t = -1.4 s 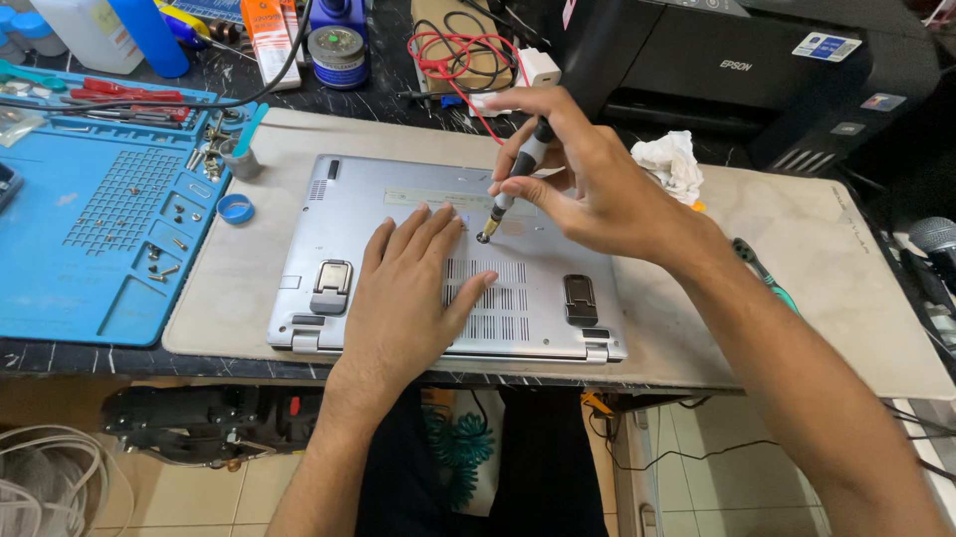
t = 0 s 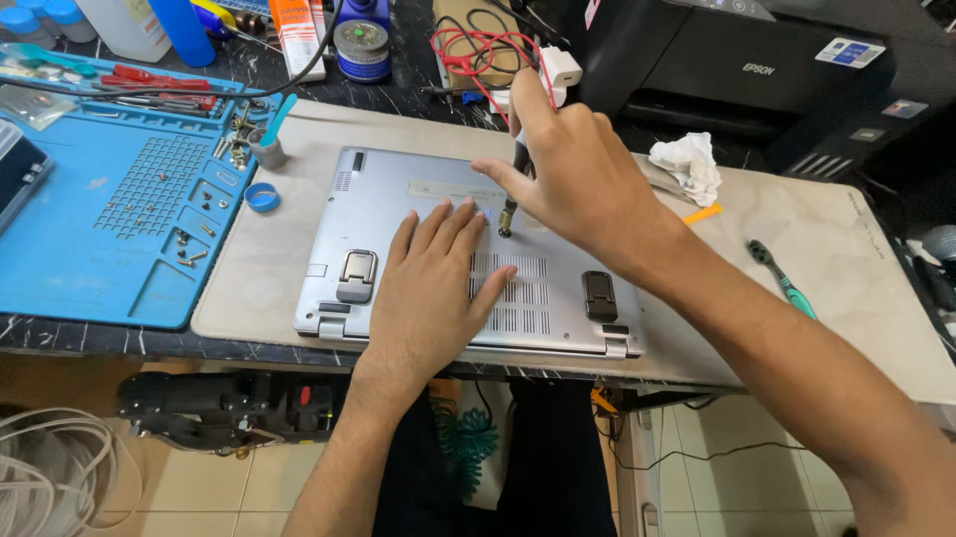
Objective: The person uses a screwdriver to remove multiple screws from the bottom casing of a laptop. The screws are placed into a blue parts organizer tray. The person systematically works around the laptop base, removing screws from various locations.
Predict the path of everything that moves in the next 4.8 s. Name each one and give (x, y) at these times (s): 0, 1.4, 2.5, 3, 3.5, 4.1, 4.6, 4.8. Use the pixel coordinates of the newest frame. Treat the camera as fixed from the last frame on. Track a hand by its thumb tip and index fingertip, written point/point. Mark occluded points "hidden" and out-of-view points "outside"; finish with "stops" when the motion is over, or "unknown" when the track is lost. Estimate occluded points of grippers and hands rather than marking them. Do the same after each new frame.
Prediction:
right hand: (476, 170)/(520, 100) (509, 189)/(521, 141) (507, 187)/(516, 156) (500, 186)/(542, 143) (502, 190)/(539, 150) (496, 179)/(544, 143) (508, 185)/(520, 145) (487, 186)/(539, 137)

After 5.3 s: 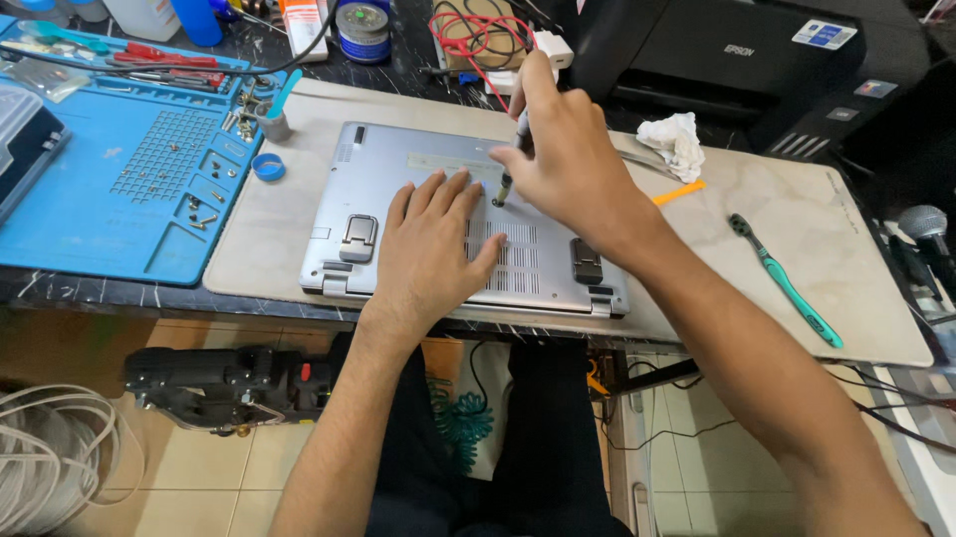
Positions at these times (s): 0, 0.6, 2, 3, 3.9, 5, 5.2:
black and grey precision screwdriver: (520, 145) (519, 143) (367, 151) (688, 219) (719, 159) (670, 164) (663, 157)
small laptop screw: hidden hidden hidden (562, 211) (630, 214) (618, 219) (617, 219)
left hand: (501, 237)/(475, 184) (500, 237)/(475, 185) (181, 177)/(176, 186) (577, 207)/(559, 168) (617, 258)/(606, 222) (635, 269)/(615, 201) (636, 269)/(612, 199)
right hand: (490, 159)/(521, 109) (505, 160)/(515, 117) (357, 150)/(406, 133) (686, 223)/(746, 220) (699, 158)/(749, 99) (632, 173)/(685, 136) (623, 166)/(679, 133)

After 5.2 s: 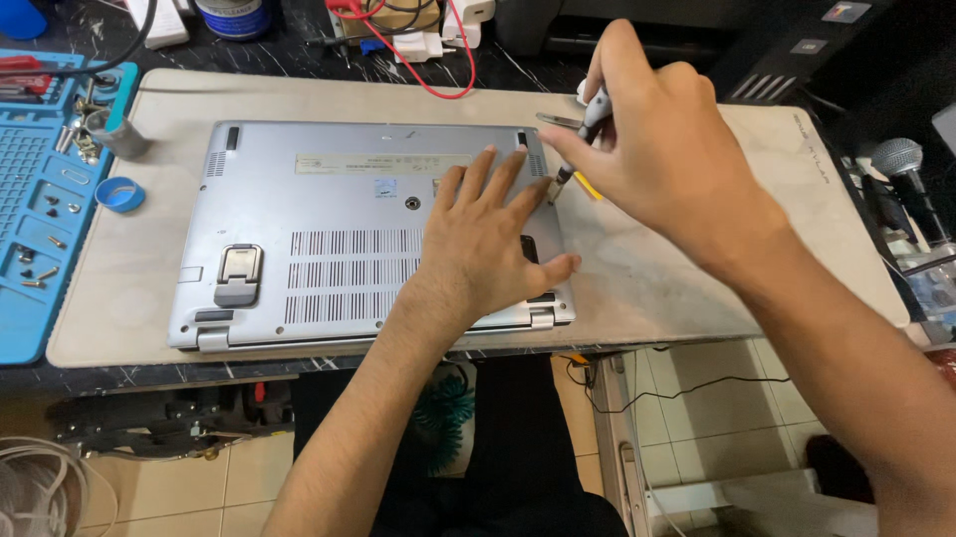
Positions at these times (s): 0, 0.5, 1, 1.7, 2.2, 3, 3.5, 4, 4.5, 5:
black and grey precision screwdriver: (587, 130) (592, 129) (585, 132) (583, 133) (587, 129) (143, 155) (130, 125) (216, 120) (469, 182) (521, 192)
small laptop screw: hidden hidden hidden hidden hidden hidden hidden hidden (344, 190) (388, 186)
left hand: (576, 259)/(546, 177) (577, 260)/(547, 177) (577, 259)/(547, 177) (578, 260)/(550, 171) (577, 255)/(543, 174) outside outside outside (328, 190)/(340, 178) (372, 187)/(391, 179)
right hand: (543, 144)/(602, 97) (549, 148)/(597, 97) (556, 151)/(588, 103) (547, 174)/(576, 113) (565, 145)/(584, 98) (120, 144)/(167, 101) (106, 115)/(156, 71) (200, 104)/(275, 69) (490, 174)/(551, 163) (536, 190)/(595, 188)

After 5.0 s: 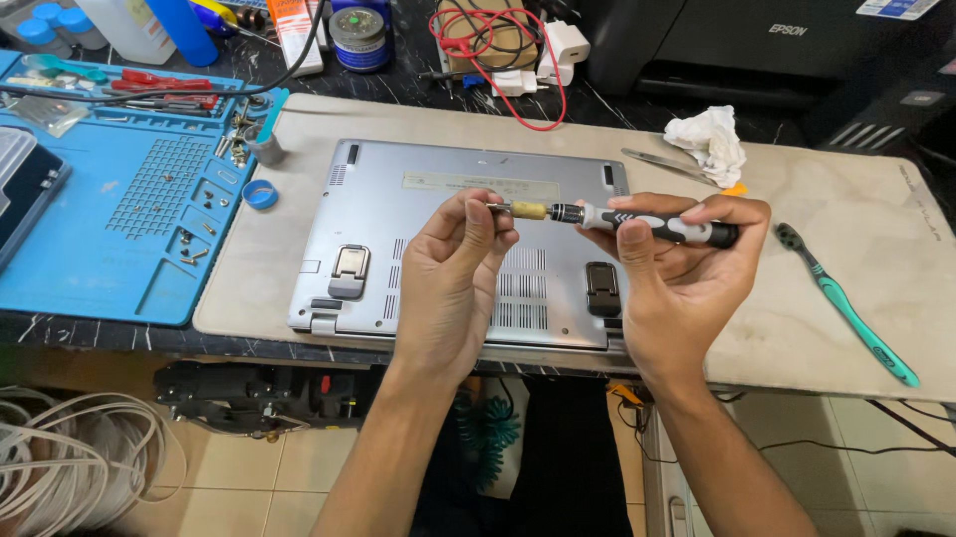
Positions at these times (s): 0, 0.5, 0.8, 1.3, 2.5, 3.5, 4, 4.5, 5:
black and grey precision screwdriver: (620, 221) (588, 214) (506, 78) (344, 51) (297, 53) (304, 71) (281, 70) (292, 64) (298, 58)
small laptop screw: (491, 206) (463, 206) (364, 147) (306, 121) (299, 133) (290, 133) stops
left hand: (479, 206)/(493, 200) (464, 215)/(481, 195) (400, 236)/(399, 190) (356, 205)/(339, 169) (350, 206)/(347, 199) stops
right hand: (636, 220)/(693, 223) (612, 213)/(664, 208) (504, 61)/(576, 10) (330, 53)/outside (286, 79)/(276, 27) (283, 79)/(281, 23) (290, 96)/(244, 45) (297, 91)/(262, 37) (308, 76)/(273, 38)

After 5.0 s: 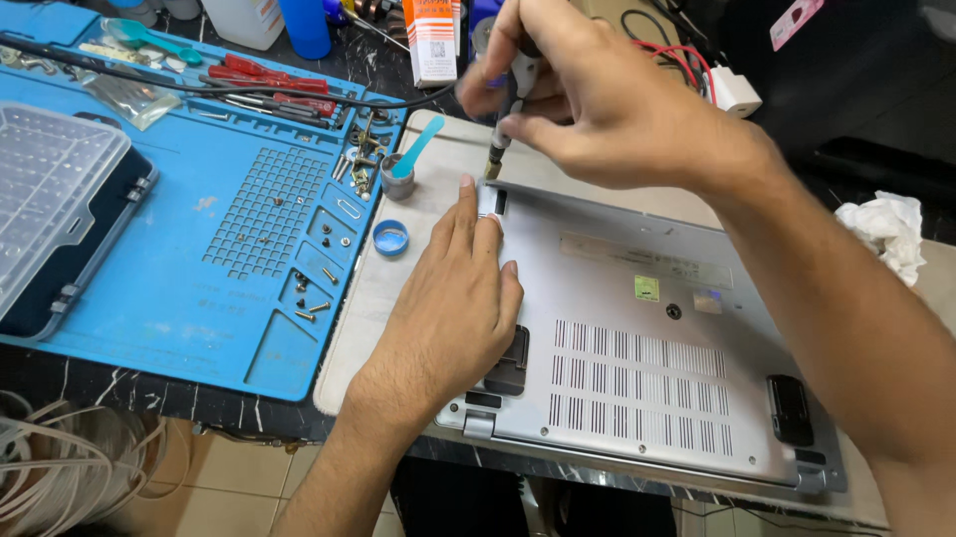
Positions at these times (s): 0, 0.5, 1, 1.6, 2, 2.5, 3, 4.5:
black and grey precision screwdriver: (514, 98) (503, 103) (504, 99) (501, 105) (506, 97) (519, 114) (617, 299) (900, 416)
left hand: (511, 268)/(499, 250) (509, 270)/(497, 256) (510, 269)/(500, 249) (510, 268)/(498, 249) (510, 267)/(500, 244) (510, 266)/(497, 247) (321, 266)/(319, 254) (609, 319)/(613, 292)
right hand: (513, 119)/(497, 73) (488, 137)/(481, 69) (458, 130)/(494, 55) (494, 124)/(488, 81) (461, 130)/(498, 27) (483, 140)/(509, 81) (566, 309)/(634, 282) (940, 422)/outside

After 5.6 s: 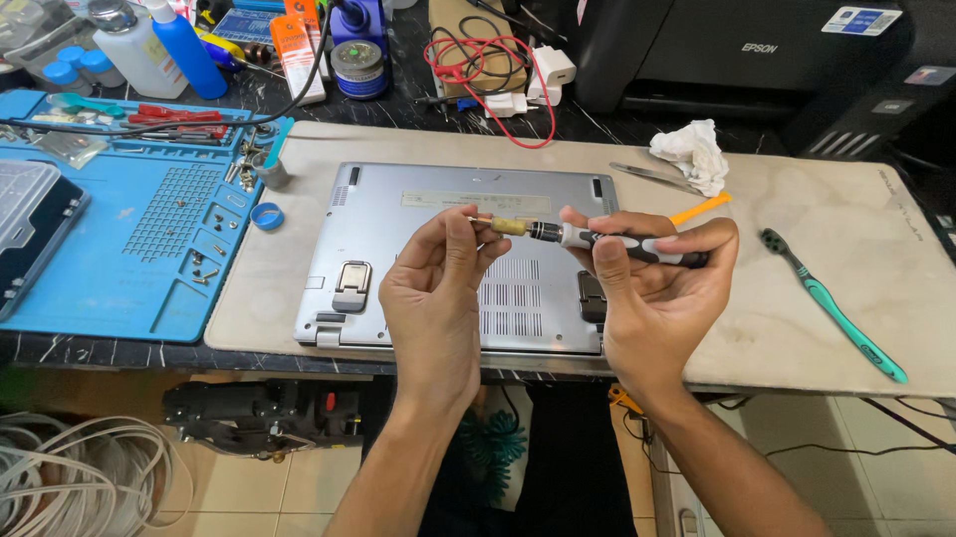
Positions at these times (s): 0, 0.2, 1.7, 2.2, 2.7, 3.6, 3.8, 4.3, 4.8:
black and grey precision screwdriver: (595, 240) (597, 216) (481, 84) (480, 100) (489, 92) (490, 106) (484, 97) (486, 89) (493, 84)
small laptop screw: (474, 219) (474, 213) hidden hidden hidden hidden hidden (477, 170) (478, 171)
left hand: (458, 222)/(479, 214) (463, 221)/(476, 206) (485, 214)/(483, 160) (484, 221)/(475, 173) (485, 217)/(484, 175) (485, 211)/(485, 169) (485, 208)/(489, 162) (485, 209)/(484, 159) (484, 212)/(480, 161)
right hand: (609, 240)/(670, 252) (613, 207)/(666, 213) (489, 106)/(473, 88) (475, 137)/(470, 76) (457, 123)/(485, 68) (469, 132)/(473, 65) (458, 127)/(471, 54) (470, 123)/(473, 79) (475, 119)/(490, 63)

